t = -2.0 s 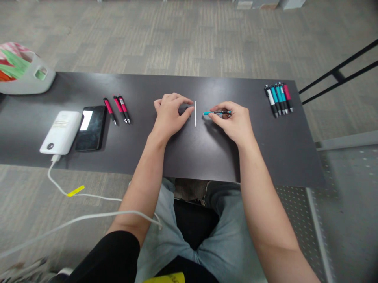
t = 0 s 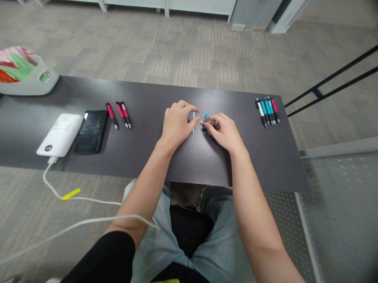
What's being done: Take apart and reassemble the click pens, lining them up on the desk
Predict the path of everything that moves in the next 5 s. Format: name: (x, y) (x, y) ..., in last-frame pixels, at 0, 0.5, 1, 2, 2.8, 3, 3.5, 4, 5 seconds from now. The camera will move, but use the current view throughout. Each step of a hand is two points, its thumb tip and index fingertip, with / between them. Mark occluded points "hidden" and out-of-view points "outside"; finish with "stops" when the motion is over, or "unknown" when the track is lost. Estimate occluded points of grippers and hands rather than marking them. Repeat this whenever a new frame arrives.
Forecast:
teal pen barrel: (206, 120) (209, 123) (222, 107) (215, 113) (206, 121) (201, 117) (173, 103) (178, 112) (190, 120)
white ink refill: (194, 122) (194, 122) (194, 122) (194, 122) (194, 122) (194, 122) (193, 118) (209, 126) (202, 112)
small white click mechanism piece: (201, 122) (193, 114) (185, 105) (193, 106) (200, 117) hidden hidden hidden hidden
left hand: (194, 118)/(197, 115) (197, 117)/(199, 119) (186, 106)/(186, 103) (192, 107)/(193, 107) (204, 120)/(199, 115) (208, 116)/(199, 114) (185, 100)/(178, 95) (182, 114)/(186, 108) (194, 122)/(195, 120)
right hand: (202, 124)/(203, 126) (205, 128)/(212, 128) (214, 107)/(215, 108) (208, 115)/(211, 114) (200, 123)/(199, 121) (197, 122)/(200, 117) (193, 125)/(198, 128) (217, 137)/(219, 137) (199, 112)/(207, 113)

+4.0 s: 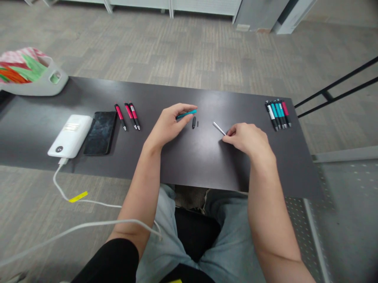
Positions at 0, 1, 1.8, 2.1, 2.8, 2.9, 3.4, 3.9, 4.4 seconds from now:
teal pen barrel: (187, 114) (200, 122) (192, 115) (189, 115) (192, 121) (193, 121) (195, 121) (197, 120) (193, 115)
white ink refill: (220, 129) (220, 117) (202, 105) (198, 104) (203, 114) (204, 114) (203, 114) (206, 112) (200, 107)
small pen spring: (198, 123) (198, 123) (198, 123) (196, 124) (213, 109) (213, 108) (209, 111) (208, 110) (204, 103)
left hand: (192, 116)/(196, 110) (205, 125)/(205, 123) (197, 118)/(194, 115) (191, 118)/(191, 115) (195, 124)/(195, 122) (196, 124)/(195, 122) (198, 125)/(197, 121) (204, 124)/(199, 122) (201, 118)/(193, 117)
right hand: (225, 140)/(228, 140) (211, 115)/(218, 116) (196, 120)/(198, 115) (198, 127)/(195, 125) (210, 105)/(216, 104) (209, 104)/(216, 105) (201, 109)/(210, 107) (195, 114)/(202, 117) (191, 118)/(195, 116)

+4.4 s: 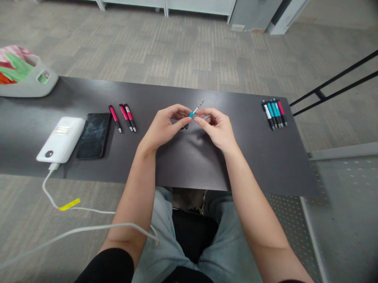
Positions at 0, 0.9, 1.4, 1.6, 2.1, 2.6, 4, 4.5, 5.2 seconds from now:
teal pen barrel: (190, 116) (178, 111) (186, 120) (186, 121) (187, 119) (186, 119) (182, 120) (187, 119) (187, 119)
white ink refill: (198, 108) (186, 103) (195, 114) (195, 115) (193, 116) hidden hidden hidden hidden
black pen grip section: (187, 126) (193, 121) (211, 105) (213, 103) (199, 110) (194, 115) (193, 120) stops
small pen spring: (201, 103) (189, 99) (200, 112) (200, 111) hidden hidden hidden hidden hidden
left hand: (199, 119)/(190, 118) (178, 114)/(180, 111) (187, 124)/(189, 121) (187, 124)/(189, 121) (188, 123)/(191, 120) (188, 123)/(189, 120) (189, 123)/(187, 116) (189, 121)/(189, 119) (188, 119)/(190, 121)
right hand: (188, 119)/(192, 116) (188, 127)/(195, 115) (211, 105)/(219, 101) (212, 104)/(219, 101) (200, 109)/(208, 107) (190, 110)/(200, 112) (186, 114)/(204, 123) (187, 112)/(204, 123) (190, 109)/(204, 122)

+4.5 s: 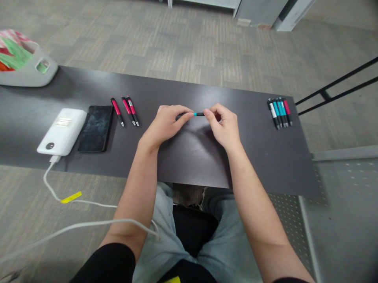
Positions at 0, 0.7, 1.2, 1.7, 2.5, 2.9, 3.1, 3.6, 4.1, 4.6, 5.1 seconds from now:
teal pen barrel: (191, 115) (192, 115) (188, 115) (190, 113) (180, 107) (167, 106) (169, 108) (179, 112) (181, 113) stops
black pen grip section: (201, 114) (202, 114) (200, 115) (201, 112) (194, 104) (181, 99) (184, 102) (195, 109) (197, 111) (197, 113) (197, 115)
silver pen tip cone: (188, 119) (188, 119) (188, 119) (188, 119) (188, 119) (186, 119) (194, 117) (208, 108) (205, 110) (204, 113) (203, 115)
left hand: (194, 117)/(193, 116) (192, 115)/(194, 118) (191, 118)/(191, 117) (191, 114)/(192, 119) (182, 108)/(183, 108) (171, 106)/(173, 104) (174, 109)/(176, 107) (185, 113)/(185, 112) (186, 114)/(187, 113) (186, 117)/(187, 114) (187, 118)/(188, 115)
right hand: (193, 108)/(209, 119) (195, 105)/(208, 119) (195, 107)/(209, 121) (195, 111)/(201, 113) (193, 115)/(200, 111) (186, 128)/(182, 123) (192, 120)/(190, 120) (203, 105)/(208, 108) (199, 109)/(206, 108) (197, 108)/(204, 116) (196, 108)/(205, 122)

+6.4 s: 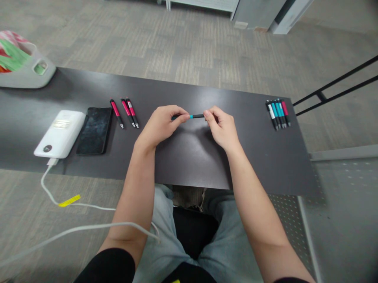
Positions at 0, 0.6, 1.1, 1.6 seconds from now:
teal pen barrel: (187, 117) (188, 115) (224, 106) (267, 112)
black pen grip section: (198, 116) (200, 115) (244, 114) hidden
left hand: (191, 116)/(188, 121) (191, 116)/(191, 119) (197, 119)/(191, 101) (204, 120)/(193, 113)
right hand: (197, 106)/(207, 122) (200, 104)/(210, 122) (236, 112)/(243, 116) (273, 122)/(276, 124)

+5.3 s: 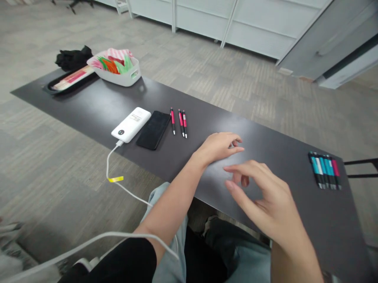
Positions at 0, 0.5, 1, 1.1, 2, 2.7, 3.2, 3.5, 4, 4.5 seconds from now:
pink and black click pen: (185, 123) (186, 120) (195, 116) (209, 106) (276, 163) (270, 154) (270, 157) (268, 158) (264, 156) (263, 157)
silver pen tip cone: (186, 136) (188, 131) (190, 127) (200, 112) hidden (253, 139) (253, 140) (252, 138) hidden hidden
left hand: (246, 150)/(242, 145) (244, 153)/(243, 154) (241, 154)/(238, 157) (243, 157)/(240, 156) (286, 140)/(277, 145) (270, 131)/(262, 137) (269, 136)/(262, 139) (267, 132)/(260, 134) (220, 140)/(222, 140) (226, 144)/(224, 137)
right hand: (224, 183)/(222, 174) (186, 121)/(187, 115) (194, 113)/(192, 114) (206, 109)/(209, 104) (280, 156)/(260, 168) (265, 154)/(260, 155) (263, 154)/(258, 154) (261, 156)/(263, 156) (258, 156)/(258, 158) (258, 155)/(254, 161)

